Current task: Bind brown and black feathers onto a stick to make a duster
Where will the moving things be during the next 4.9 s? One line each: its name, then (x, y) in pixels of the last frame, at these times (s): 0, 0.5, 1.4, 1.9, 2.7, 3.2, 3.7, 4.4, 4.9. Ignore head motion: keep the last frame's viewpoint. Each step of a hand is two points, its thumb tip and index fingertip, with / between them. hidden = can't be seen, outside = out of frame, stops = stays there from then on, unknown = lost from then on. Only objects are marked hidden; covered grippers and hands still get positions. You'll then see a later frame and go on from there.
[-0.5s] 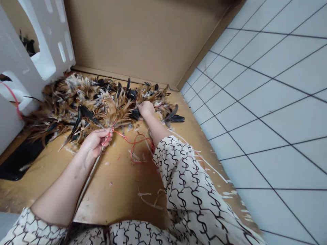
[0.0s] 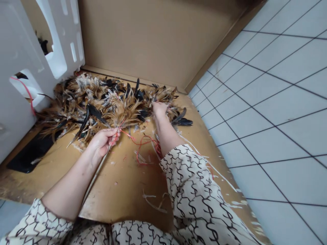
feather duster on a stick: (122, 120) (123, 122) (130, 125) (131, 125) (131, 126) (133, 127) (130, 126) (145, 129) (143, 131)
red string: (145, 145) (145, 145) (145, 145) (145, 145) (176, 160) (179, 161) (180, 164) (186, 167) (187, 168)
small brown feather tuft: (155, 101) (130, 132) (129, 131) (129, 131) (129, 131) (131, 132) hidden hidden hidden
left hand: (119, 130)/(120, 130) (120, 132)/(121, 133) (128, 135)/(125, 137) (130, 136)/(127, 140) (130, 137)/(126, 139) (131, 139)/(128, 138) (127, 137)/(127, 135) (128, 147)/(131, 143) (131, 150)/(135, 140)
right hand: (152, 103)/(151, 104) (126, 141)/(130, 146) (121, 140)/(123, 145) (121, 140)/(127, 143) (121, 139)/(124, 141) (122, 138)/(128, 142) (125, 144)/(121, 145) (136, 138)/(133, 141) (134, 137)/(131, 139)

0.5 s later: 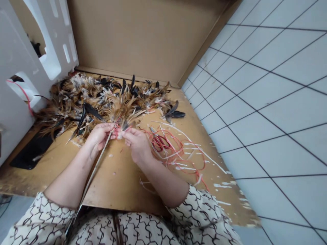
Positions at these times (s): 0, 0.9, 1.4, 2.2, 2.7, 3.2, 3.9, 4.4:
feather duster on a stick: (119, 116) (125, 118) (125, 118) (125, 119) (128, 119) (125, 119) (138, 121) (137, 123)
red string: (169, 148) (169, 148) (169, 148) (169, 147) (172, 148) (173, 151) (179, 154) (179, 154)
left hand: (116, 126)/(117, 126) (123, 128)/(121, 130) (125, 128)/(123, 132) (125, 129)/(122, 131) (126, 130)/(124, 131) (123, 130)/(123, 128) (124, 139)/(127, 135) (127, 141)/(131, 132)
right hand: (121, 132)/(125, 136) (117, 133)/(120, 137) (117, 132)/(123, 135) (118, 132)/(120, 134) (118, 131)/(124, 135) (121, 136)/(118, 137) (131, 129)/(128, 133) (129, 129)/(127, 132)

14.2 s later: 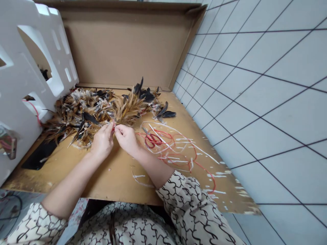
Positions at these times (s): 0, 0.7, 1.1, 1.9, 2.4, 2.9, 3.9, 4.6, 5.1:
feather duster on a stick: (120, 117) (125, 120) (124, 122) (126, 124) (123, 128) (117, 126) (116, 110) (108, 109) (120, 113)
red string: (161, 144) (162, 142) (161, 142) (162, 141) (148, 141) (151, 147) (149, 142) (158, 144) (151, 140)
left hand: (111, 130)/(116, 124) (111, 135)/(116, 129) (111, 138)/(117, 131) (115, 138)/(121, 131) (110, 135)/(115, 132) (107, 130)/(109, 131) (110, 116)/(109, 115) (106, 115)/(102, 115) (118, 120)/(114, 119)
right hand: (115, 128)/(111, 133) (118, 129)/(119, 133) (118, 128)/(117, 129) (119, 125)/(118, 126) (147, 110)/(146, 105) (145, 118)/(145, 118) (148, 110)/(147, 106) (178, 115)/(179, 117) (138, 110)/(139, 109)

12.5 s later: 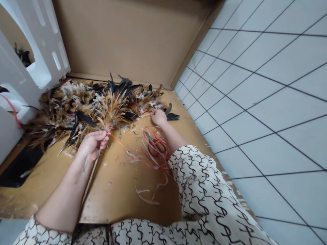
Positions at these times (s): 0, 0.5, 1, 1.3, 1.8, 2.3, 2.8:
brown feather tuft with white base: hidden (139, 110) (143, 113) (133, 119) (110, 130) stops
right hand: (151, 115)/(148, 116) (139, 116)/(135, 115) (141, 111)/(149, 113) (129, 118)/(135, 120) (112, 129)/(115, 128) (112, 128)/(116, 129) (105, 132)/(111, 134)

